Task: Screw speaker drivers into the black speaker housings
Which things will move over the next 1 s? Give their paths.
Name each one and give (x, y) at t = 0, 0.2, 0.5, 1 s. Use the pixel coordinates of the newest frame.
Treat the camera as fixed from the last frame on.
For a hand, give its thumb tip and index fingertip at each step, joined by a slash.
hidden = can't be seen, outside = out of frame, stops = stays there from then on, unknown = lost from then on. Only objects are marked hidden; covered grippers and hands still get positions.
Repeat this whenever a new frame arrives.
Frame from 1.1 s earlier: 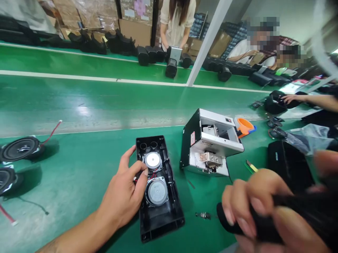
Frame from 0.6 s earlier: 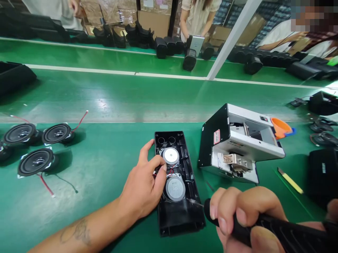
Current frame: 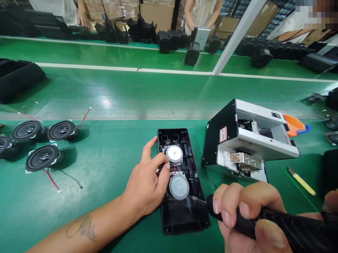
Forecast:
black electric screwdriver: (285, 228) (284, 228) (282, 232) (255, 242)
right hand: (263, 212)/(252, 221) (265, 214)/(250, 222) (258, 222)/(256, 225) (233, 240)/(233, 241)

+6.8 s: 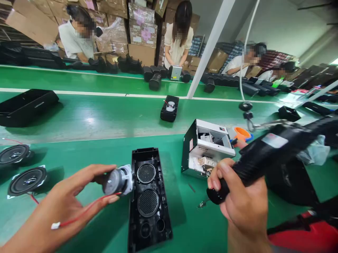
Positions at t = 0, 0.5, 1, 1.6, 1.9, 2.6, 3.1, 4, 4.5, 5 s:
black electric screwdriver: (261, 156) (210, 141) (182, 119) (179, 121) (178, 120) (176, 127) (273, 158) (266, 160) stops
round speaker driver with red wire: (117, 181) (147, 181) (148, 176) (148, 176) (149, 175) (147, 173) (157, 176) hidden hidden (156, 175)
left hand: (113, 193)/(115, 170) (142, 190)/(151, 175) (142, 182)/(149, 169) (139, 180)/(150, 166) (141, 178)/(149, 173) (140, 178)/(148, 171) (151, 180)/(160, 171) unknown
right hand: (219, 161)/(230, 150) (187, 133)/(218, 109) (159, 128)/(173, 110) (156, 130)/(170, 113) (153, 135)/(163, 118) (155, 137)/(164, 131) (238, 144)/(267, 136) (248, 152)/(238, 139) unknown

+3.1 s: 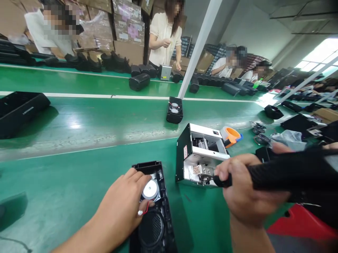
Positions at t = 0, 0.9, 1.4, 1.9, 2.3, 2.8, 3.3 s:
black electric screwdriver: (280, 174) (273, 176) (275, 178) (278, 180) (221, 215) (196, 201) (191, 196)
right hand: (238, 156)/(270, 146) (257, 173)/(238, 149) unknown

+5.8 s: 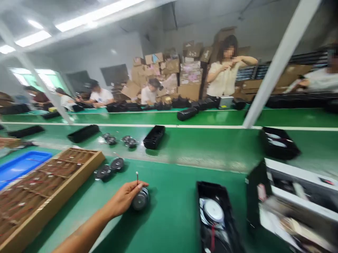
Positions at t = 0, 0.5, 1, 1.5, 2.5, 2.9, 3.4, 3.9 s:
black electric screwdriver: hidden outside hidden hidden outside outside (321, 233) (315, 224)
round speaker driver with red wire: (140, 199) (175, 240) outside (224, 252) outside outside outside (226, 252)

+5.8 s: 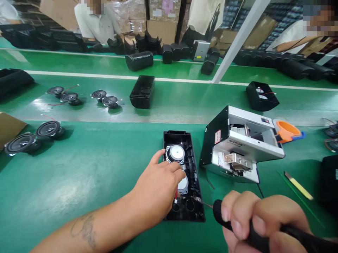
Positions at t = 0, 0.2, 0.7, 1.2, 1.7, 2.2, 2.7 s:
black electric screwdriver: (288, 238) (278, 223) (268, 213) (277, 206) (288, 209) hidden outside
black speaker housing: (183, 176) (183, 176) (183, 176) (183, 176) (183, 176) (184, 179) (142, 191)
round speaker driver with red wire: (176, 153) (176, 153) (176, 153) (176, 153) (176, 153) (156, 176) (137, 198)
round speaker driver with red wire: (181, 183) (182, 183) (182, 183) (183, 183) (182, 181) (176, 182) (152, 166)
left hand: (172, 188)/(184, 184) (171, 190)/(183, 183) (173, 189)/(184, 182) (175, 190)/(183, 183) (177, 171)/(178, 174) (192, 176)/(189, 168) (139, 159)/(147, 149)
right hand: (278, 224)/(266, 240) (254, 200)/(244, 219) (233, 190)/(229, 207) (217, 189)/(248, 175) (201, 188)/(225, 172) outside (265, 170)/(287, 155)

